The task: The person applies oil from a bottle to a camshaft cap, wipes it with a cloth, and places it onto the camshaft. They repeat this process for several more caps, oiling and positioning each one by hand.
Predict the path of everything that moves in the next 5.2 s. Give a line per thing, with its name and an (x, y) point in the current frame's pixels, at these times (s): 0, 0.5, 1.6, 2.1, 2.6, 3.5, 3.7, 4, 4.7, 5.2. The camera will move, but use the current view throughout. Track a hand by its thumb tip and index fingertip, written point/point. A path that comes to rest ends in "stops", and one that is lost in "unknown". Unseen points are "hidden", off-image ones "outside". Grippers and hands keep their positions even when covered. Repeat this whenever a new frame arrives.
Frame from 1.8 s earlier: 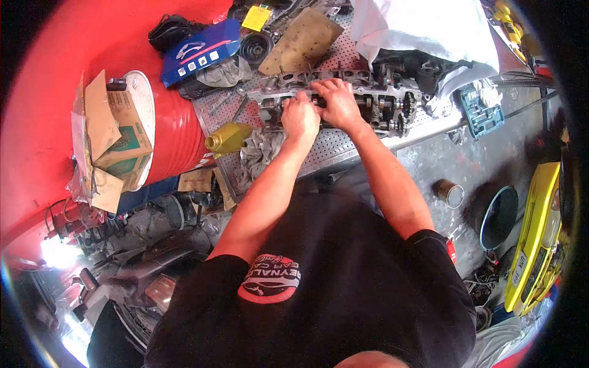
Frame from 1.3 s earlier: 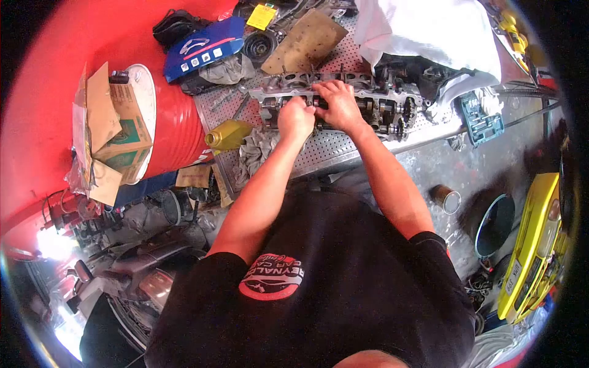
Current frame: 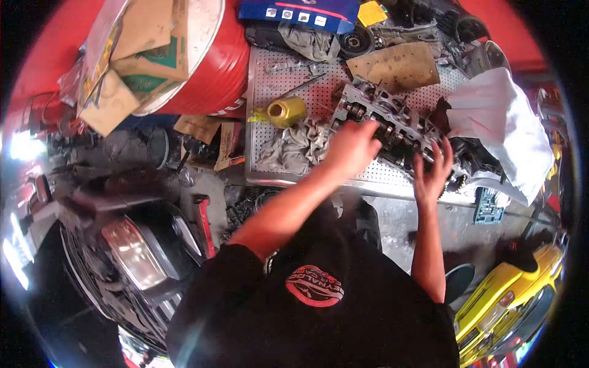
silver camshaft cap: (315, 68) hidden hidden hidden hidden (386, 205) (377, 207) (371, 188) (339, 149) (333, 147)
crumpled grey-white cloth: (298, 145) (298, 145) (298, 145) (298, 145) (298, 145) (298, 145) (298, 145) (296, 142) (291, 143) (284, 148)
left hand: (374, 143)/(373, 125) (306, 79)/(304, 68) (314, 71)/(316, 67) (302, 77)/(303, 65) (335, 130)/(341, 120) (378, 234)/(382, 221) (370, 229)/(374, 216) (323, 154)/(315, 136) (322, 147)/(314, 143) (316, 150)/(310, 152)
right hand: (421, 156)/(433, 140) (381, 250)/(386, 249) (374, 223)/(381, 219) (377, 206)/(384, 200) (346, 135)/(344, 101) (382, 226)/(378, 214) (372, 218)/(368, 210) (369, 186)/(357, 195) (331, 144)/(326, 149) (321, 136)/(313, 142)

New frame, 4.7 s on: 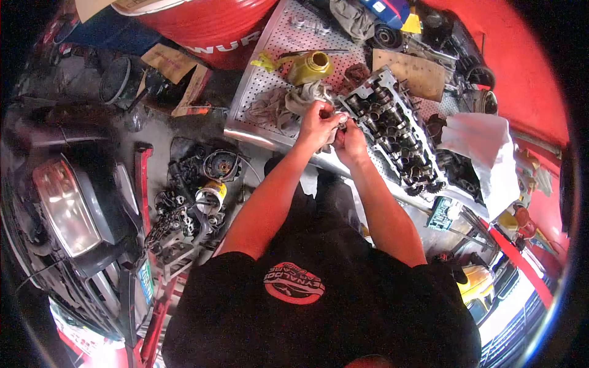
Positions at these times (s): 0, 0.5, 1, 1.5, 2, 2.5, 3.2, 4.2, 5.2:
yellow plastic oil bottle: (310, 69) (310, 69) (310, 69) (310, 69) (310, 69) (301, 73) (342, 36) (352, 49) (328, 58)
silver camshaft cap: (341, 124) (341, 120) (347, 120) (332, 121) (385, 156) (423, 169) (433, 175) (445, 181) (451, 184)
crumpled grey-white cloth: (305, 101) (304, 102) (309, 102) (308, 98) (321, 116) stops
left hand: (343, 116)/(332, 109) (342, 116)/(334, 116) (337, 118)/(332, 111) (321, 105)/(312, 104) (320, 106)/(322, 85) (297, 97)/(281, 89) (337, 97)/(324, 87) (341, 100)/(334, 96) (322, 107)/(314, 99)
right hand: (346, 116)/(341, 120) (348, 104)/(337, 107) (355, 113)/(343, 112) (339, 113)/(329, 110) (395, 150)/(379, 144) (429, 156)/(420, 154) (438, 163)/(430, 160) (457, 173)/(443, 163) (443, 177)/(461, 171)

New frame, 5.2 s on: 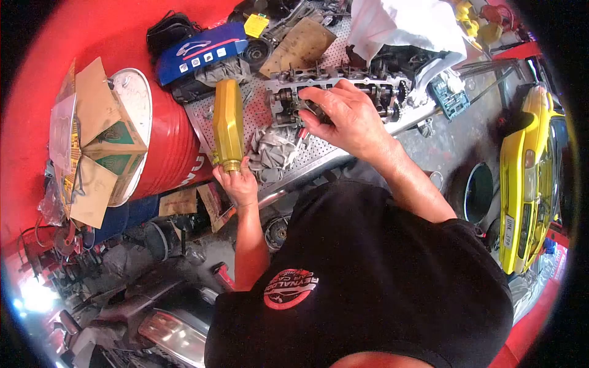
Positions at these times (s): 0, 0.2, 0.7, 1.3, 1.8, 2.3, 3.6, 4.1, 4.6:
yellow plastic oil bottle: (228, 123) (231, 125) (232, 126) (240, 131) stops
silver camshaft cap: (316, 110) (309, 115) hidden hidden (323, 104) (313, 108) (418, 124) (421, 130) (417, 129)
left hand: (247, 156)/(238, 158) (247, 158)/(238, 159) (243, 156)/(234, 161) (241, 140)/(229, 146) (242, 140)/(229, 137) (257, 154)/(239, 141) (418, 155)/(386, 139) (418, 162)/(385, 146) (409, 162)/(403, 160)
right hand: (305, 117)/(305, 97) (300, 120)/(298, 100) (315, 120)/(298, 94) (321, 125)/(302, 103) (323, 88)/(300, 97) (307, 90)/(285, 106) (414, 99)/(406, 124) (420, 101)/(406, 129) (401, 94)/(403, 138)

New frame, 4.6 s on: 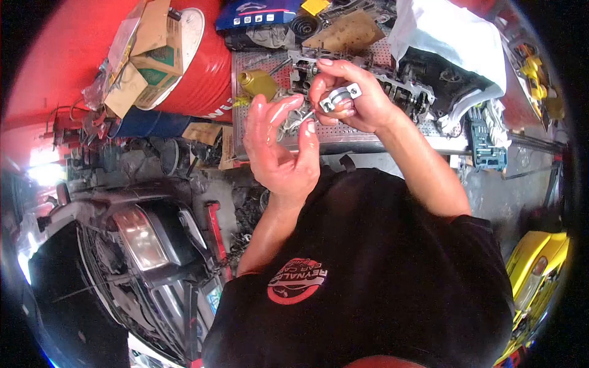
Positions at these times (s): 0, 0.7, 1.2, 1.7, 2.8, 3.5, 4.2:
yellow plastic oil bottle: (258, 85) (258, 85) (258, 85) (258, 85) (259, 88) (258, 97) (256, 91)
silver camshaft cap: (340, 98) (306, 78) (311, 74) (309, 78) (368, 195) (396, 211) (325, 167)
left hand: (306, 120)/(256, 97) (296, 102)/(261, 74) (299, 96)/(265, 69) (298, 98)/(259, 72) (254, 93)/(243, 90) (262, 112)/(250, 118) (252, 95)/(242, 98)
right hand: (325, 58)/(316, 99) (284, 42)/(296, 86) (287, 47)/(297, 85) (293, 50)/(297, 82) (375, 178)/(358, 193) (406, 196)/(389, 204) (320, 163)/(343, 152)

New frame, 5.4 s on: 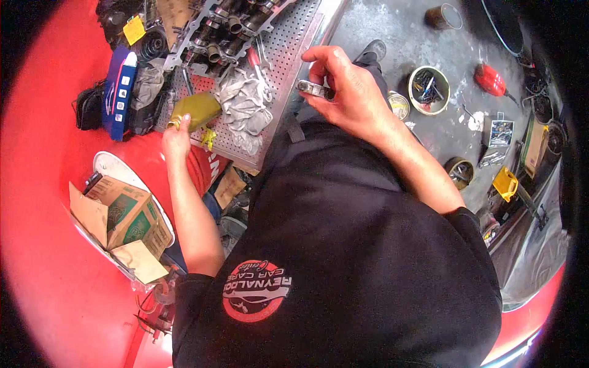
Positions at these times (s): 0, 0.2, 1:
yellow plastic oil bottle: (196, 110) (198, 111) (164, 138)
left hand: (187, 117)/(179, 126) (194, 121)/(190, 132) (183, 156)/(186, 158)
right hand: (308, 95)/(306, 58) (309, 98)/(305, 65) (301, 103)/(298, 84)

